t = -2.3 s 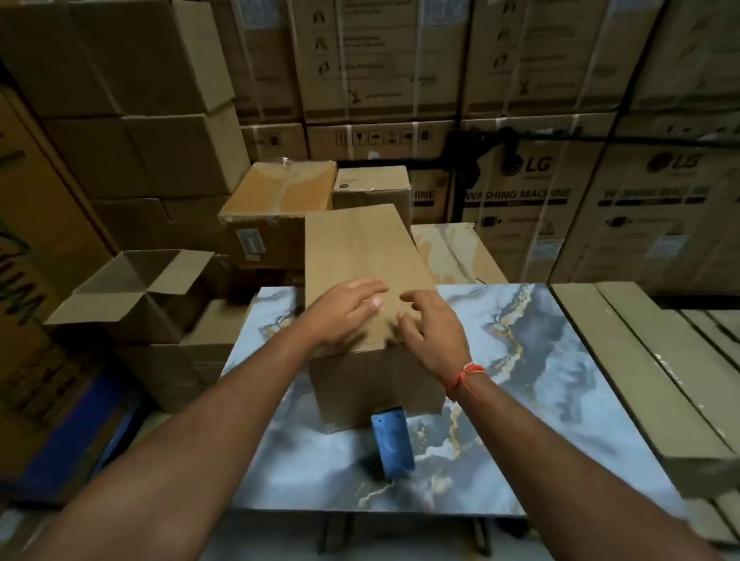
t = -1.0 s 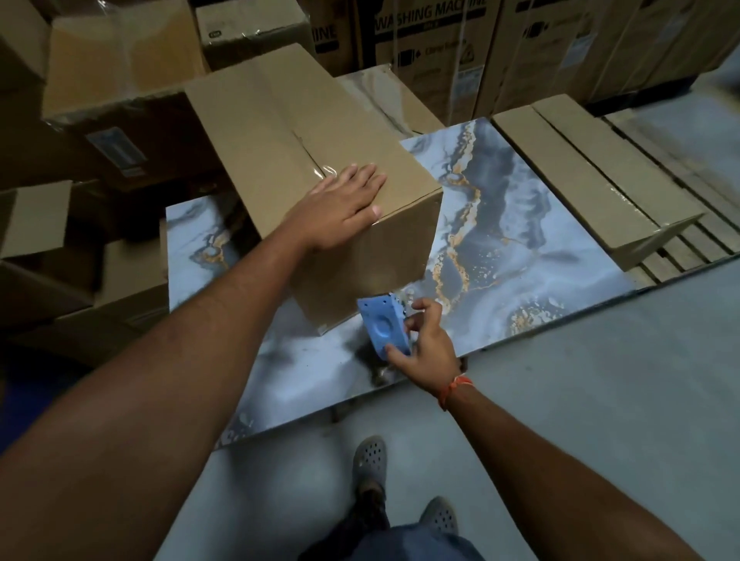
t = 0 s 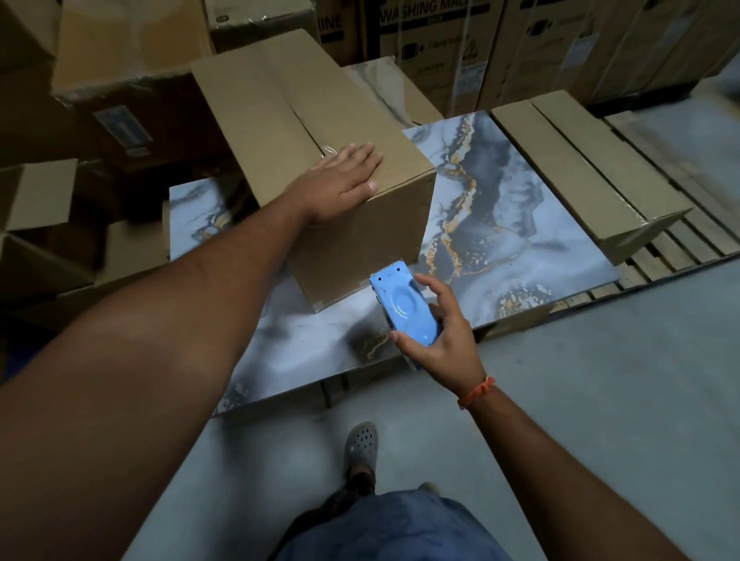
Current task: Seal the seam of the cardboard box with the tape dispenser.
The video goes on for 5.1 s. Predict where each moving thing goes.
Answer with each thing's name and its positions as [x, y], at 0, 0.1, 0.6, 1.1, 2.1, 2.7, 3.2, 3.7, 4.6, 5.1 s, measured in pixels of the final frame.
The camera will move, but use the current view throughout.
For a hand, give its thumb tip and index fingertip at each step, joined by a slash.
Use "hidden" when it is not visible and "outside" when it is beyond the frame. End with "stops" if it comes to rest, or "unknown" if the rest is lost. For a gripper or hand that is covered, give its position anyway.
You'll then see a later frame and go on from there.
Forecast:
blue tape dispenser with clear tape roll: [406, 307] [405, 307] [399, 304] [393, 297] [391, 290] [391, 292] [389, 286] [388, 284] [460, 278] [474, 276]
right hand: [393, 334]/[415, 282] [392, 333]/[406, 292] [401, 309]/[396, 291] [391, 287]/[387, 274] [381, 266]/[379, 263] [376, 258]/[374, 258] [371, 251]/[370, 254] [376, 242]/[374, 247] [445, 295]/[444, 285] [455, 287]/[449, 267]

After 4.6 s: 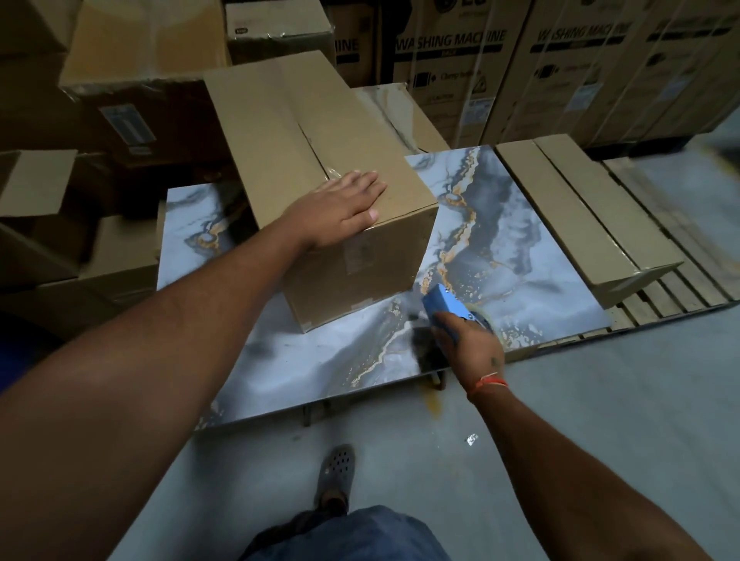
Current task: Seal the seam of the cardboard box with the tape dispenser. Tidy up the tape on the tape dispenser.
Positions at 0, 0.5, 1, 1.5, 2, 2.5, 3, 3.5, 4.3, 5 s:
blue tape dispenser with clear tape roll: [453, 313] [466, 310] [465, 316] [465, 316] [465, 316] [465, 316] [456, 306] [458, 308] [459, 278] [446, 289]
left hand: [375, 213]/[382, 181] [373, 212]/[381, 182] [364, 206]/[379, 187] [361, 217]/[384, 190] [356, 216]/[385, 192] [391, 224]/[398, 192] [450, 281]/[461, 275] [449, 314]/[442, 309] [466, 289]/[466, 255] [448, 304]/[452, 258]
right hand: [437, 329]/[436, 318] [447, 320]/[443, 299] [363, 300]/[413, 270] [317, 270]/[363, 274] [330, 248]/[376, 245] [388, 265]/[411, 254] [469, 296]/[462, 286] [457, 324]/[452, 298] [461, 301]/[477, 271] [499, 265]/[486, 240]

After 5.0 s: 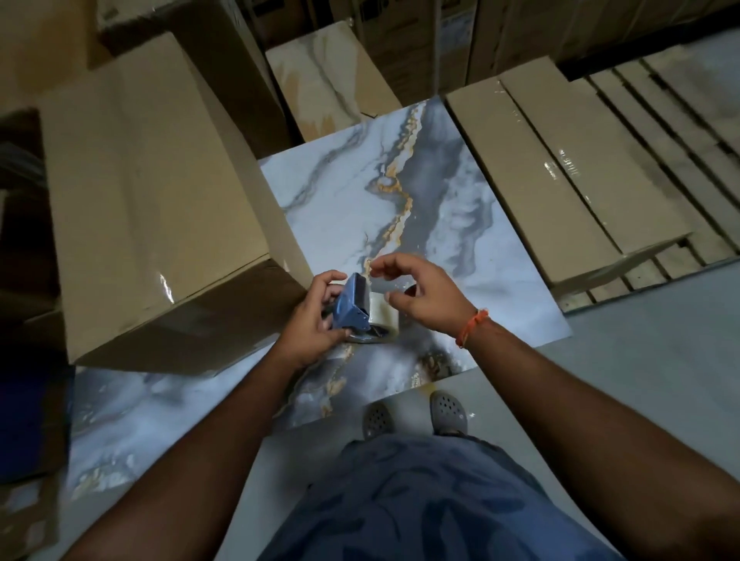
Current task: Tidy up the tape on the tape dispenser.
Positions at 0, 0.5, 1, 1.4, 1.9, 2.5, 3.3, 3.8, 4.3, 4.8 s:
blue tape dispenser with clear tape roll: [364, 309] [364, 309] [365, 311] [365, 312] [369, 316] [371, 314] [369, 313] [369, 313] [377, 311] [385, 313]
left hand: [349, 340]/[347, 284] [353, 338]/[356, 289] [353, 340]/[356, 290] [355, 343]/[353, 292] [358, 341]/[351, 285] [361, 339]/[359, 284] [361, 341]/[358, 290] [360, 341]/[355, 293] [367, 342]/[361, 294] [393, 341]/[373, 297]
right hand: [393, 296]/[377, 265] [378, 293]/[367, 280] [376, 292]/[376, 290] [375, 287]/[363, 272] [375, 289]/[340, 283] [371, 285]/[346, 284] [381, 293]/[376, 286] [388, 300]/[370, 285] [396, 293]/[387, 286] [416, 303]/[419, 303]

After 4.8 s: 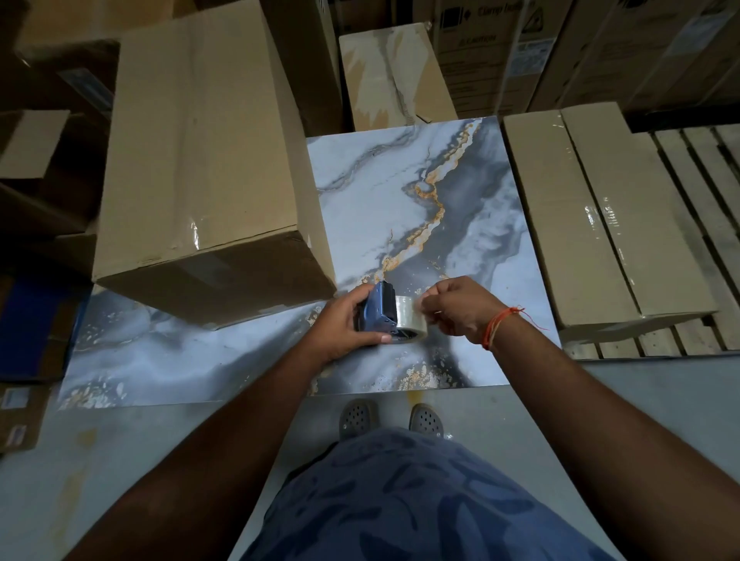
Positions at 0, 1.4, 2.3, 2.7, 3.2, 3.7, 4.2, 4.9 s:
blue tape dispenser with clear tape roll: [391, 312] [450, 307] [475, 310] [484, 308] [490, 306] [435, 316] [437, 318] [447, 315]
left hand: [392, 340]/[384, 294] [462, 329]/[450, 292] [480, 321]/[475, 290] [489, 321]/[483, 290] [490, 320]/[488, 290] [425, 326]/[430, 297] [457, 336]/[434, 299] [455, 329]/[440, 301]
right hand: [424, 309]/[426, 310] [480, 309]/[478, 313] [510, 310]/[506, 313] [526, 308]/[530, 312] [548, 307]/[544, 308] [488, 306]/[484, 310] [488, 310]/[483, 314] [521, 312]/[517, 317]

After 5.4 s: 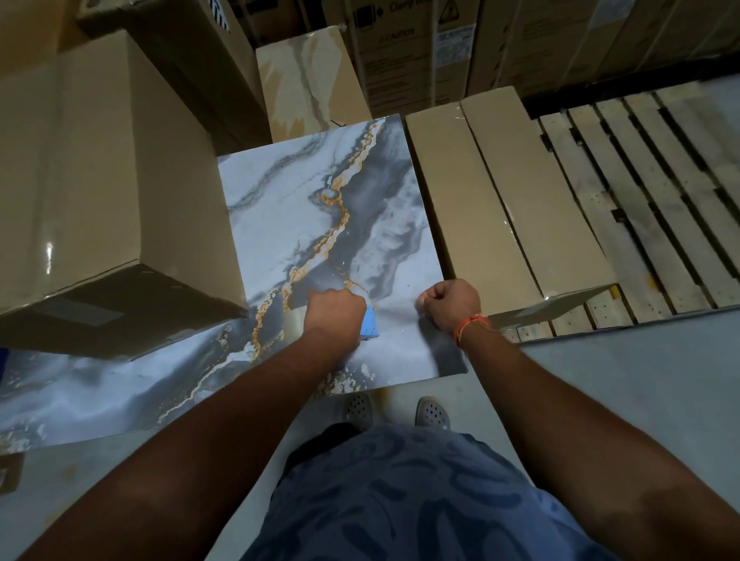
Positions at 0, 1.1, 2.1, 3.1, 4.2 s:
blue tape dispenser with clear tape roll: [358, 323] [335, 327] stops
left hand: [351, 333]/[346, 311] [403, 297]/[404, 296] [402, 291]/[401, 294] [392, 297]/[401, 295] [389, 298]/[392, 295]
right hand: [430, 302]/[423, 308] [424, 297]/[435, 279] [408, 315]/[413, 308] [411, 315]/[417, 311] [395, 306]/[394, 310]

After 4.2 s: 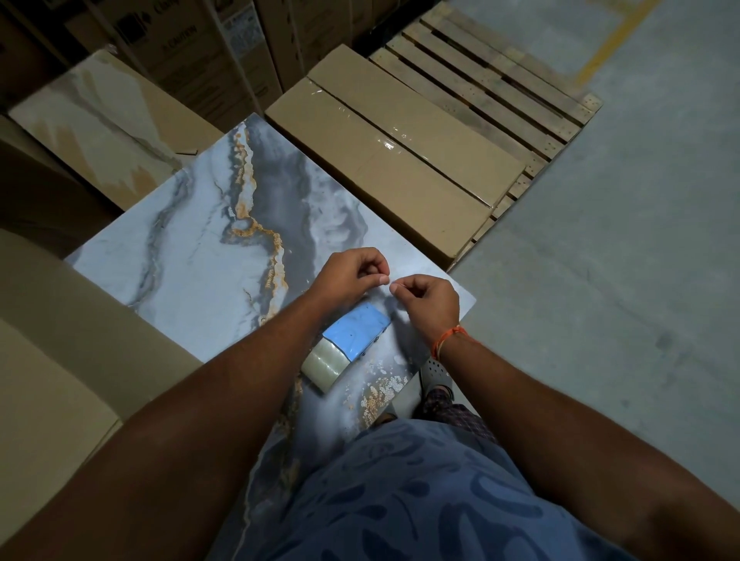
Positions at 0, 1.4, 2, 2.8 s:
blue tape dispenser with clear tape roll: [346, 342] [339, 346] [354, 325] [353, 348]
left hand: [384, 282]/[386, 278] [357, 326]/[342, 336] [361, 349]/[350, 348] [382, 365]/[356, 357]
right hand: [394, 285]/[393, 290] [369, 316]/[366, 316] [376, 327]/[371, 323] [391, 358]/[386, 360]

